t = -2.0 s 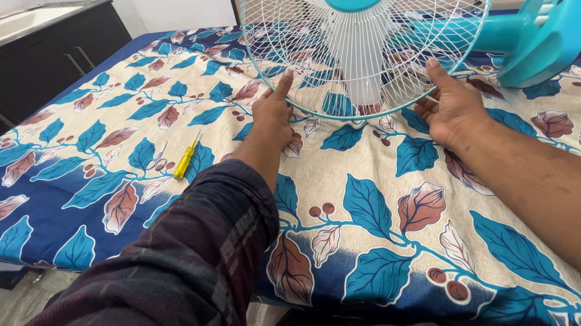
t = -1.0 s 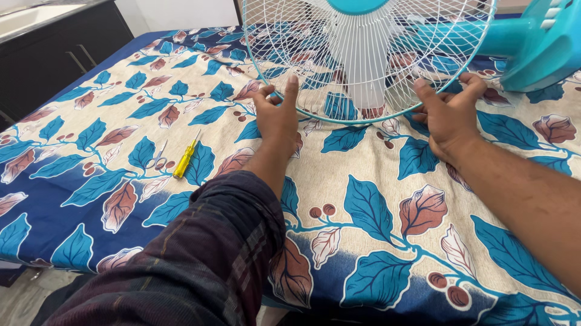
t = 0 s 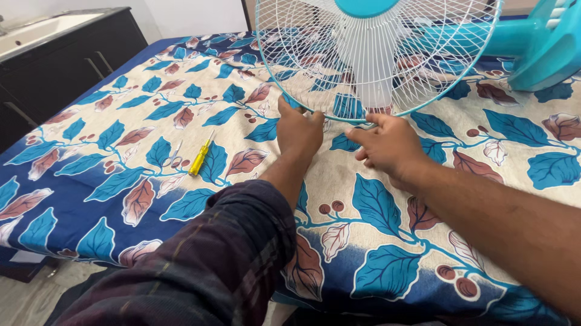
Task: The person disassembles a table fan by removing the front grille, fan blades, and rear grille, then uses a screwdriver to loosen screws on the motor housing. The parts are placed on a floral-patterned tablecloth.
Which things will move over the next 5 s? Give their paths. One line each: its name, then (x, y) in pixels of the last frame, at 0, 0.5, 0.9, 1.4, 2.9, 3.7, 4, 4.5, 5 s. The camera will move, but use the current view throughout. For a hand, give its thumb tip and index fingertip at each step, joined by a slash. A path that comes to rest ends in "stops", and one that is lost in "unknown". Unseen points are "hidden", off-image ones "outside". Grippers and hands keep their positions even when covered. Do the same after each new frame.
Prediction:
white front fan grille with teal center: (368, 21) (370, 22) (368, 19) (366, 11) (302, 3) (41, 54) (53, 52) (120, 117) (129, 118)
yellow screwdriver: (201, 156) (201, 156) (201, 156) (201, 156) (201, 156) (201, 156) (201, 156) (204, 153) (238, 141)
teal table fan body with rear grille: (436, 38) (438, 40) (435, 39) (436, 38) (296, 60) stops
left hand: (320, 114)/(278, 97) (320, 114)/(292, 102) (319, 115)/(294, 104) (289, 117)/(290, 105) (183, 33)/(223, 53) outside (51, 76)/(5, 89) (154, 161)/(139, 155) (168, 159)/(141, 146)
right hand: (349, 133)/(368, 119) (349, 134)/(368, 113) (347, 125)/(352, 113) (338, 143)/(360, 108) (449, 35)/(406, 69) (209, 105)/(216, 112) (198, 173)/(192, 136) (195, 175)/(209, 161) (240, 151)/(243, 137)

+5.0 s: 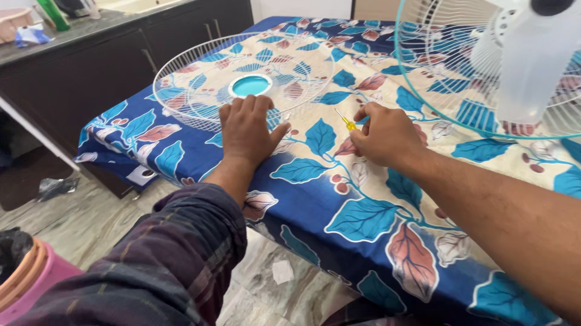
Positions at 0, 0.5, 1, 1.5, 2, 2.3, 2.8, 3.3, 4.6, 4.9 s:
yellow screwdriver: (350, 124) (384, 157) (384, 142) (352, 101) (343, 113) stops
teal table fan body with rear grille: (527, 54) (527, 54) outside outside outside outside outside stops
translucent three-blade propeller: (540, 27) (540, 27) (540, 27) (540, 27) (540, 27) (540, 27) (540, 27) (550, 17) (558, 22) (561, 20)
black blade lock cap: (550, 5) (550, 5) (550, 5) (550, 5) (550, 5) (550, 5) (550, 5) (567, 0) (571, 2) (575, 1)
left hand: (288, 125)/(270, 107) (382, 153)/(391, 132) (374, 139)/(369, 132) (352, 108)/(341, 107) (346, 119)/(335, 111) (349, 120)/(336, 113) (480, 82)/(462, 70) (527, 55)/(515, 39) (572, 25)/outside (577, 14)/outside
right hand: (356, 135)/(359, 122) (394, 157)/(400, 142) (567, 122)/outside outside outside outside outside (540, 16)/outside outside (553, 91)/(573, 96)

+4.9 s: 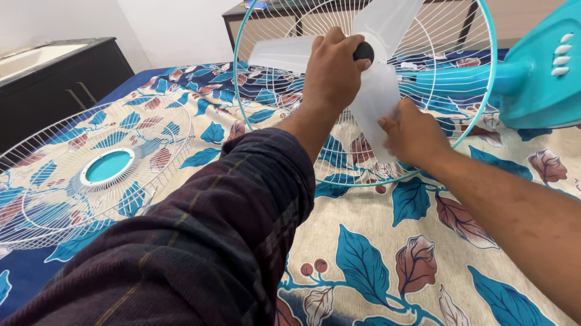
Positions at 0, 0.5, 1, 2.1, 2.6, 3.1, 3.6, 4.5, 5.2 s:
black blade lock cap: (363, 53) (370, 53) (371, 46) (374, 58) (367, 51) (374, 56) (370, 55) stops
left hand: (368, 63)/(362, 37) (374, 61)/(363, 33) (381, 42)/(357, 52) (376, 65)/(367, 44) (338, 91)/(308, 60) (318, 151)/(293, 122) stops
right hand: (380, 122)/(396, 122) (378, 125)/(394, 128) (372, 122)/(391, 123) (450, 65)/(462, 54) (391, 93)/(401, 69) (390, 102)/(400, 37) (393, 88)/(397, 49) (399, 69)/(410, 60) (384, 73)/(404, 50)

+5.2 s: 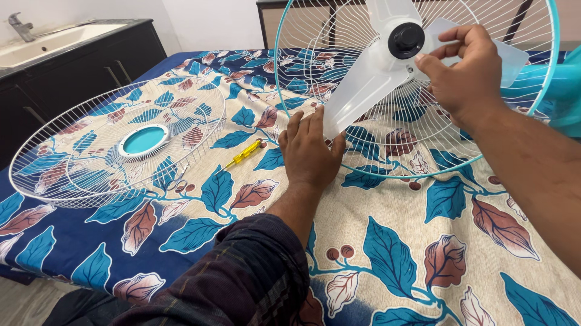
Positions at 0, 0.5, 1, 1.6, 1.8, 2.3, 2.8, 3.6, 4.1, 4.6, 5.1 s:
black blade lock cap: (406, 41) (405, 37) (407, 54) (403, 175) (413, 173) (404, 194) (336, 181) (181, 187) (165, 173) (209, 152) (214, 164)
left hand: (343, 136)/(318, 108) (343, 135)/(318, 106) (341, 137)/(317, 108) (333, 138)/(315, 107) (324, 136)/(317, 120) (394, 200)/(384, 179) (333, 185)/(329, 172) (181, 201)/(178, 195) (156, 175)/(151, 175) (195, 149)/(191, 153) (200, 157)/(183, 153)
right hand: (419, 62)/(442, 39) (395, 57)/(423, 31) (402, 70)/(420, 48) (400, 192)/(413, 159) (408, 193)/(421, 163) (402, 216)/(408, 180) (345, 222)/(341, 164) (315, 237)/(306, 193) (317, 235)/(308, 191) (317, 239)/(306, 195) (317, 238)/(308, 199)

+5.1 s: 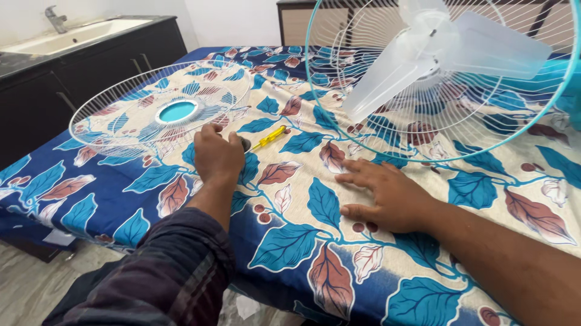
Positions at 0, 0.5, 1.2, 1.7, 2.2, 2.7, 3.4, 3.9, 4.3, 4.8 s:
teal table fan body with rear grille: (486, 80) (486, 80) (486, 80) (486, 66) (484, 60) (480, 77) stops
translucent three-blade propeller: (429, 40) (429, 40) (430, 31) (433, 28) (420, 53) (457, 138) outside outside outside outside
left hand: (233, 134)/(218, 130) (336, 109)/(302, 104) (350, 124)/(328, 128) (350, 123)/(329, 129) (350, 122)/(327, 127) (322, 115)/(299, 108) (332, 137)/(317, 141) (343, 148)/(328, 149) (345, 153)/(332, 150) (347, 152)/(334, 151)
right hand: (344, 210)/(335, 176) (435, 108)/(431, 112) (440, 22)/(417, 43) (437, 21)/(430, 36) (435, 67)/(421, 70) (487, 150)/(456, 152) outside outside outside (476, 134)/(510, 126)

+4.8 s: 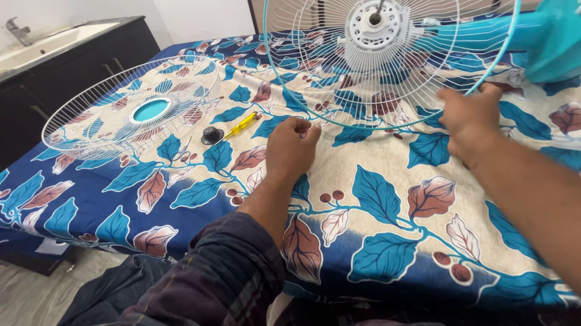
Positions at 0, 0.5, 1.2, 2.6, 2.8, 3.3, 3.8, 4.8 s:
yellow screwdriver: (241, 126) (241, 126) (237, 123) (373, 138) (430, 86) (505, 78) (516, 75) (321, 92)
left hand: (318, 126)/(308, 127) (302, 117)/(299, 119) (231, 136)/(225, 130) (343, 106)/(343, 117) (305, 92)/(282, 107) (308, 95)/(315, 99) (325, 108)/(322, 97) (310, 108)/(312, 113)
right hand: (440, 95)/(472, 84) (437, 93)/(455, 90) (405, 118)/(415, 129) (379, 151)/(383, 141) (432, 102)/(430, 108) (450, 91)/(477, 81) (472, 77)/(491, 80) (389, 131)/(398, 114)

